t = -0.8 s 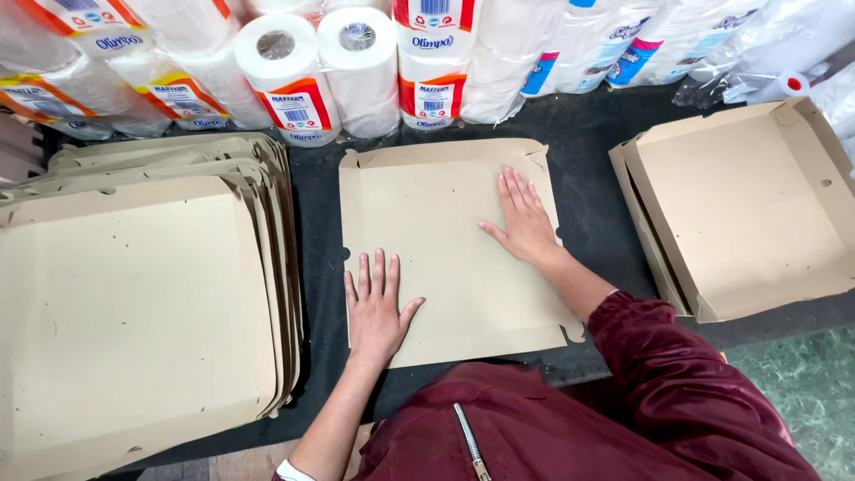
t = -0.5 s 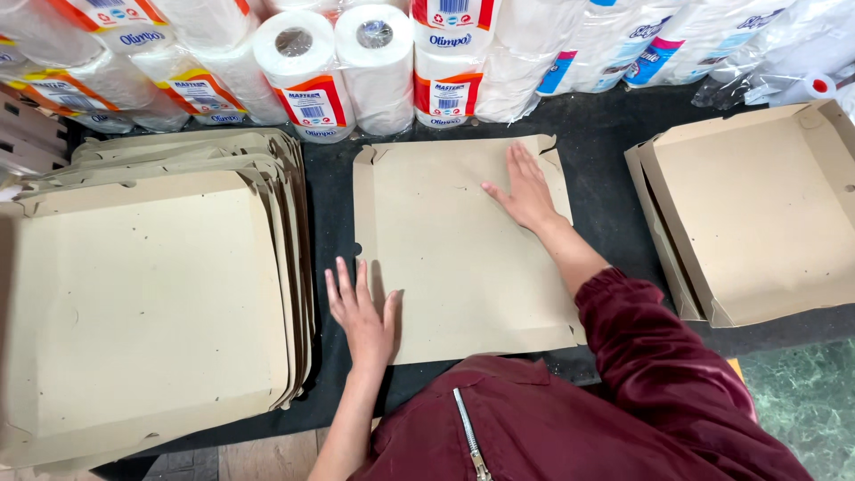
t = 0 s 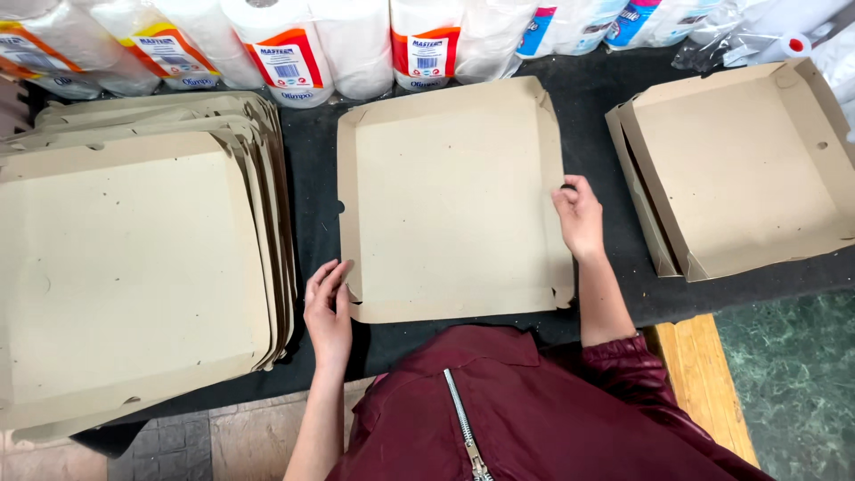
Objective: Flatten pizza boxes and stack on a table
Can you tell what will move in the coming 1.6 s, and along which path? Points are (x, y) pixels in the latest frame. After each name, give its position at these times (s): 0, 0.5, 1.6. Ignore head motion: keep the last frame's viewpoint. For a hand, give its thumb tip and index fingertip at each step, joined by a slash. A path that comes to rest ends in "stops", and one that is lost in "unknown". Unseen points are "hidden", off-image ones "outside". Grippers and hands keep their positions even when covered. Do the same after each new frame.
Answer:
brown cardboard pizza box: (453, 203) (404, 165) (135, 274)
left hand: (342, 288)/(335, 258) (353, 310)/(285, 299) (90, 357)/(24, 414)
right hand: (556, 194)/(560, 180) (532, 188)/(541, 171) (689, 220)/(693, 218)

